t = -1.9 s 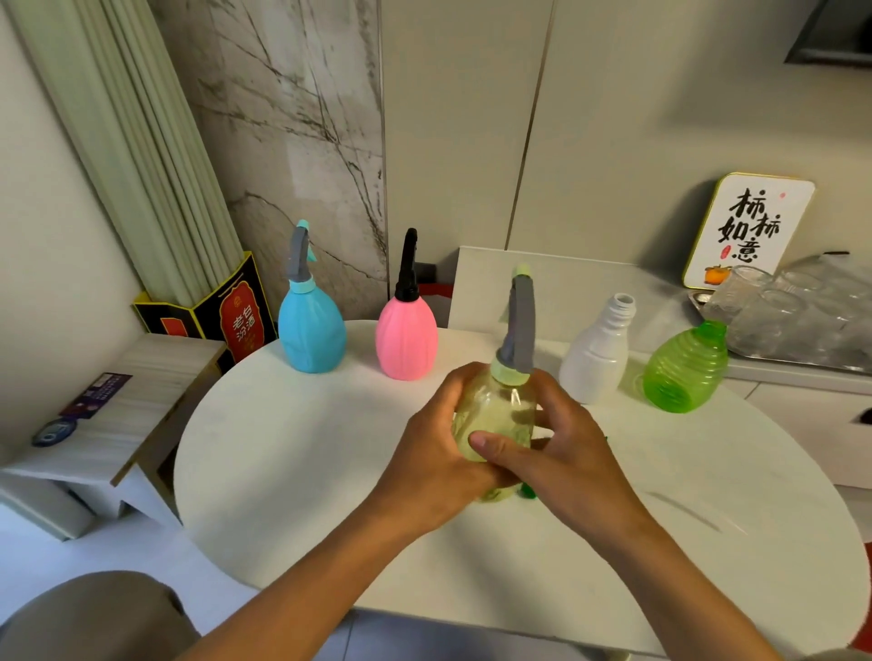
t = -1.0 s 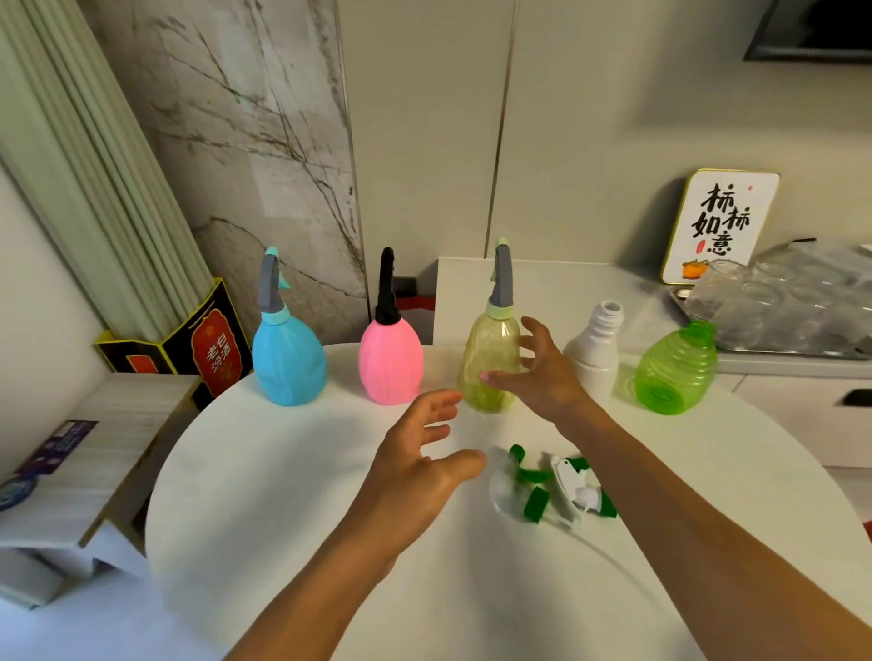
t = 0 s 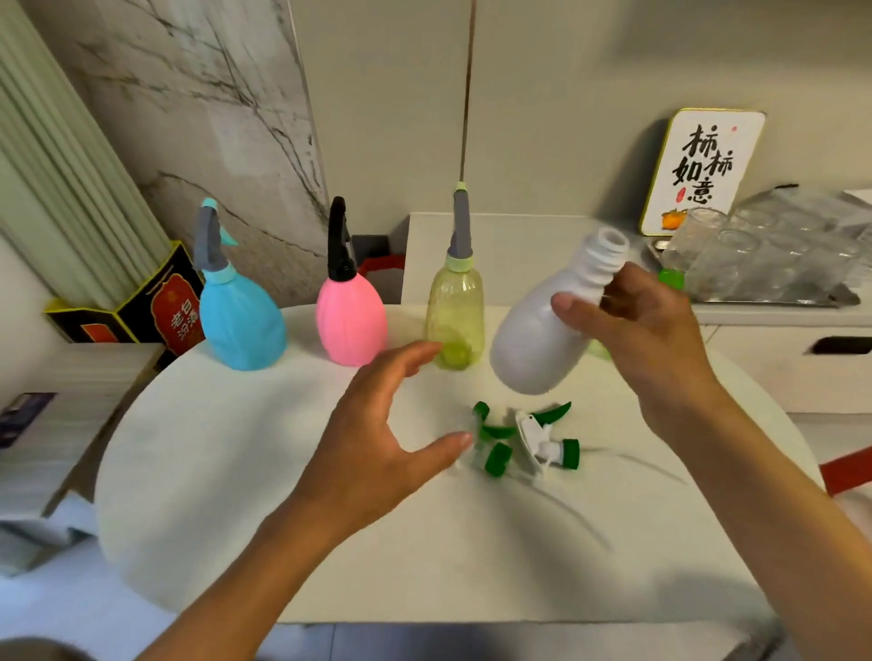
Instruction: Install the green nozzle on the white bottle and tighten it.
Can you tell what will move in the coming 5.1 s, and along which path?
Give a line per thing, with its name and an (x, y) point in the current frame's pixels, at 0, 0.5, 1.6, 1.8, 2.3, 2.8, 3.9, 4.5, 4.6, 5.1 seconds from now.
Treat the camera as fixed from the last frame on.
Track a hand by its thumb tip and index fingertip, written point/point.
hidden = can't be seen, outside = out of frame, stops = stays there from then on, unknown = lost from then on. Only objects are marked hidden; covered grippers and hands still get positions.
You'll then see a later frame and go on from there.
white bottle: (549, 327) (429, 390) (425, 420) (433, 420) (431, 419) (449, 426) (428, 456) (414, 450) stops
green and clear spray nozzle: (485, 440) (481, 435) (731, 282) (715, 282) (736, 273) (555, 338) (535, 425) stops
left hand: (470, 440)/(441, 350) (465, 452)/(423, 355) (430, 482)/(405, 388) (439, 480)/(414, 385) (443, 480)/(413, 385) (464, 484)/(436, 384) (426, 514)/(430, 409) (401, 512)/(416, 407) (399, 515)/(415, 407) (391, 513)/(413, 407)
right hand: (560, 295)/(566, 271) (486, 443)/(487, 410) (708, 302)/(700, 300) (682, 308)/(685, 309) (698, 300)/(711, 308) (538, 378)/(563, 337) (501, 446)/(491, 408) (506, 451)/(506, 414) (502, 457)/(499, 424) (499, 445)/(504, 390)

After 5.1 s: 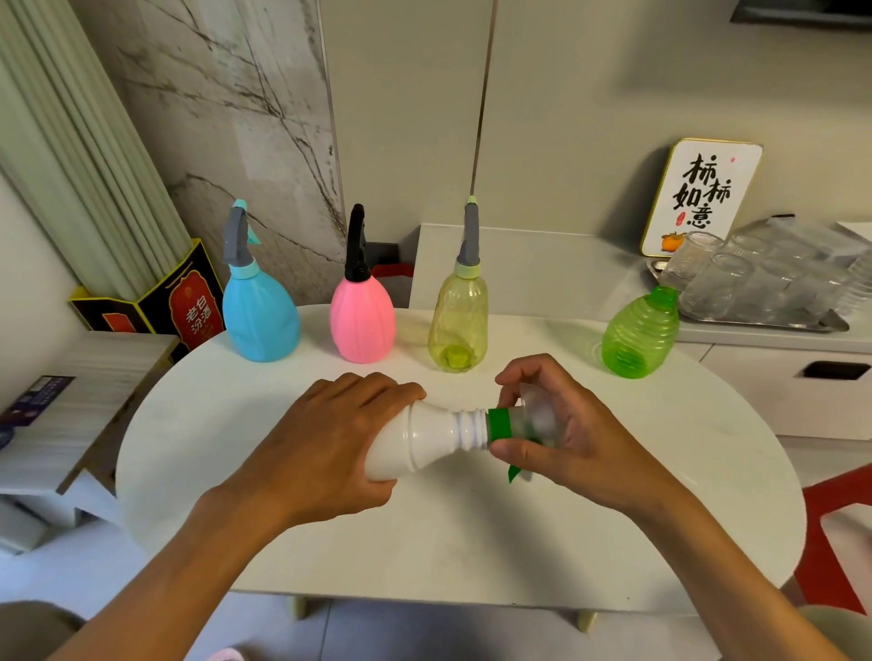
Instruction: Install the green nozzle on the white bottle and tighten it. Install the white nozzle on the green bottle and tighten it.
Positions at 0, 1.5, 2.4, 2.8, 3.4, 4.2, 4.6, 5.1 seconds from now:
white bottle: (414, 439) (465, 488) (475, 491) (491, 484) (471, 393) (544, 317) (553, 319) (557, 324)
green and clear spray nozzle: (526, 420) (533, 330) (570, 316) (572, 310) (496, 243) (564, 235) (583, 238) (583, 239)
left hand: (394, 495)/(419, 398) (480, 524)/(497, 447) (477, 504)/(505, 451) (493, 498)/(518, 438) (493, 441)/(474, 356) (464, 431)/(464, 376) (470, 437)/(471, 389) (486, 434)/(486, 384)
right hand: (497, 433)/(503, 386) (536, 376)/(501, 347) (554, 356)/(513, 333) (560, 352)/(521, 332) (462, 398)/(461, 351) (527, 312)/(553, 297) (531, 318)/(561, 302) (632, 338)/(667, 324)

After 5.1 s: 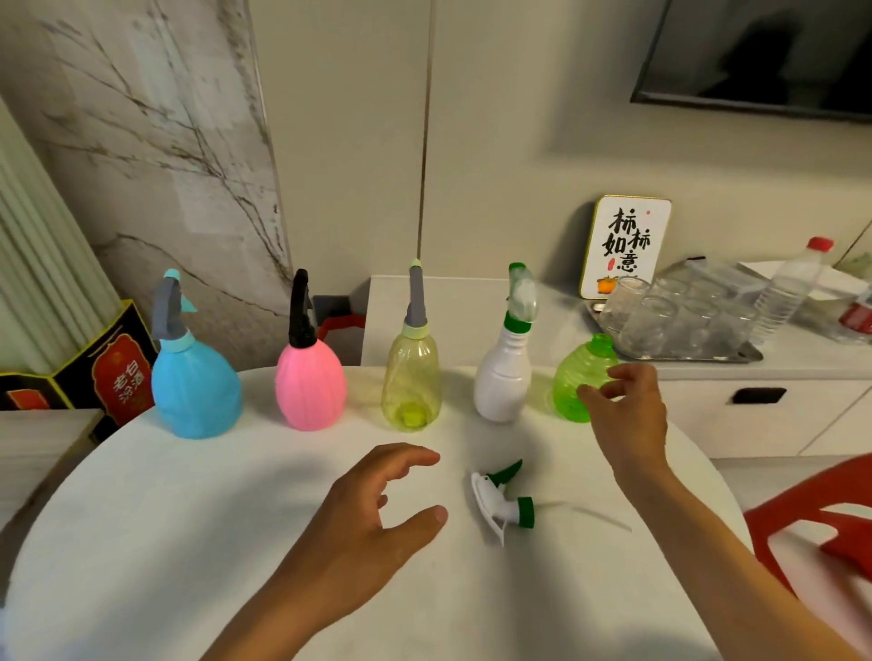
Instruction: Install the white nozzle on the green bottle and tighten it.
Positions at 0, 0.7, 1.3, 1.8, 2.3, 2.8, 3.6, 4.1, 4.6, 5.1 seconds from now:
green ribbed bottle: (583, 377) (606, 373) (427, 460) (414, 468) (418, 491) (430, 496) (418, 489) (428, 502) (427, 505) (422, 519)
white spray nozzle with green trigger: (497, 503) (497, 503) (494, 499) (491, 496) (676, 338) (648, 350) (638, 356) (513, 423) (518, 430) (517, 439)
left hand: (441, 508)/(439, 454) (429, 510)/(433, 460) (456, 539)/(408, 407) (448, 536)/(402, 421) (438, 559)/(401, 437) (446, 565)/(411, 440) (436, 554)/(402, 437) (428, 563)/(419, 444) (420, 558)/(413, 444) (424, 588)/(422, 449)
right hand: (578, 386)/(607, 371) (581, 380)/(627, 365) (415, 508)/(430, 414) (513, 504)/(497, 473) (651, 368)/(679, 324) (629, 384)/(658, 332) (626, 381)/(643, 333) (501, 457)/(497, 412) (476, 459)/(485, 420) (486, 477)/(485, 421)

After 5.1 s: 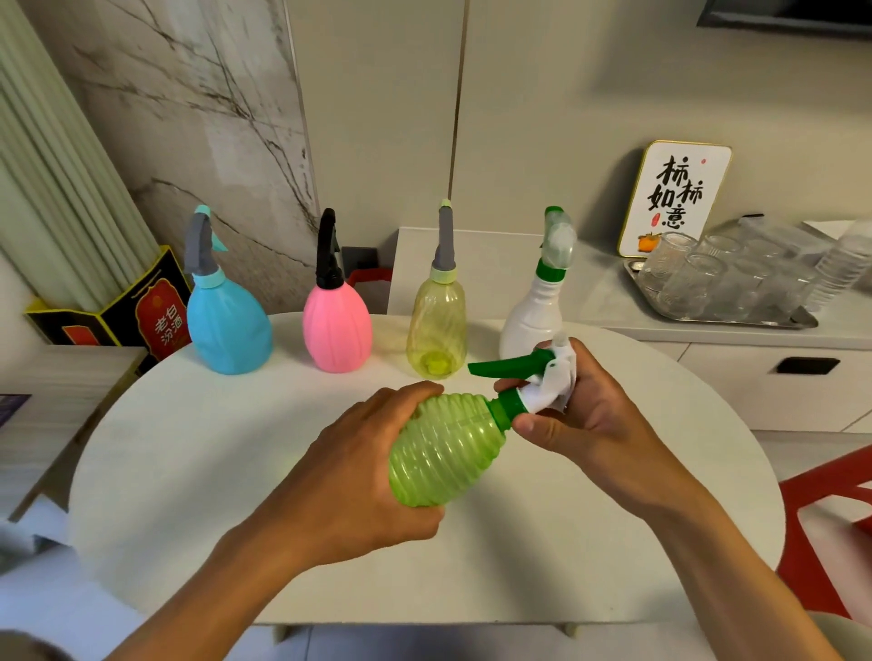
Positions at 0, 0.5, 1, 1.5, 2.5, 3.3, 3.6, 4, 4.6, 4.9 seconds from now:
green ribbed bottle: (444, 448) (444, 432) (446, 434) (454, 448) (462, 455) (446, 442) (442, 446) (440, 447) (441, 449) (440, 441)
white spray nozzle with green trigger: (545, 380) (532, 357) (532, 356) (535, 341) (529, 358) (542, 332) (542, 337) (543, 375) (555, 383) (544, 363)
left hand: (444, 516)/(446, 386) (436, 490)/(432, 376) (453, 503)/(438, 382) (469, 525)/(455, 391) (487, 518)/(466, 411) (462, 494)/(445, 395) (452, 482)/(442, 408) (456, 521)/(445, 398) (455, 518)/(441, 398) (458, 512)/(437, 391)
right hand: (511, 417)/(513, 361) (497, 390)/(522, 323) (500, 383)/(497, 346) (522, 380)/(501, 355) (494, 381)/(492, 371) (540, 372)/(510, 338) (531, 378)/(513, 338) (530, 413)/(509, 382) (527, 434)/(523, 383) (514, 388)/(507, 372)

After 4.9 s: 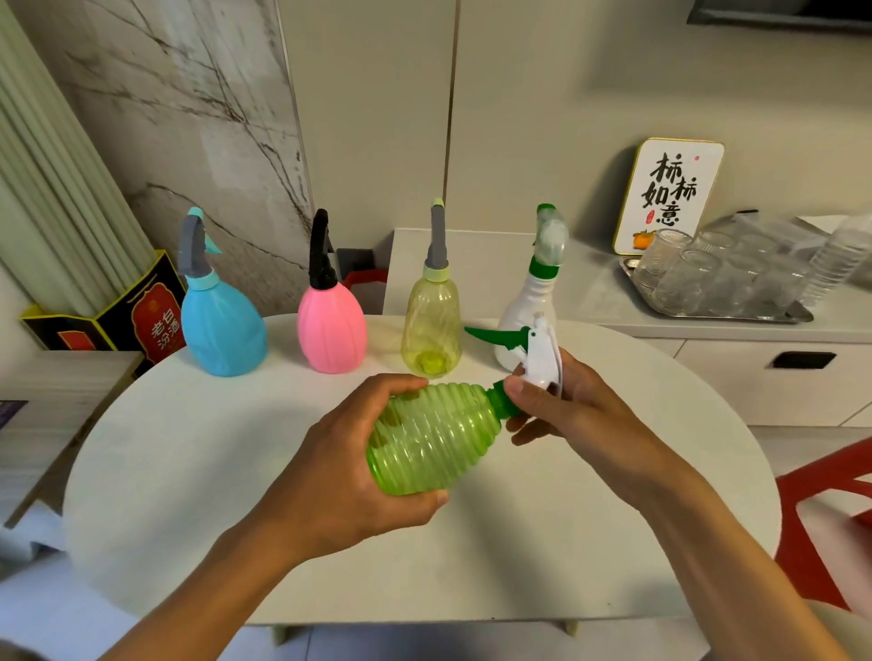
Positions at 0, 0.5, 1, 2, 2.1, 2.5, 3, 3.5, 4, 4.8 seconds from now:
green ribbed bottle: (432, 438) (442, 430) (441, 421) (440, 408) (445, 416) (445, 405) (449, 426) (465, 436) (494, 404) (625, 331)
white spray nozzle with green trigger: (535, 358) (517, 324) (516, 345) (526, 332) (528, 335) (544, 325) (523, 325) (511, 318) (524, 283) (652, 265)
left hand: (451, 508)/(429, 388) (462, 484)/(436, 395) (475, 483)/(427, 380) (442, 463)/(422, 373) (442, 461)/(422, 372) (477, 470)/(433, 363) (478, 496)/(442, 395) (504, 500)/(466, 407) (501, 488)/(456, 380) (447, 459)/(433, 410)
right hand: (506, 384)/(500, 368) (506, 371)/(496, 354) (507, 356)/(481, 363) (508, 354)/(482, 349) (506, 355)/(481, 351) (519, 353)/(499, 336) (502, 355)/(485, 347) (497, 356)/(477, 349) (462, 407)/(507, 337) (603, 340)/(653, 295)

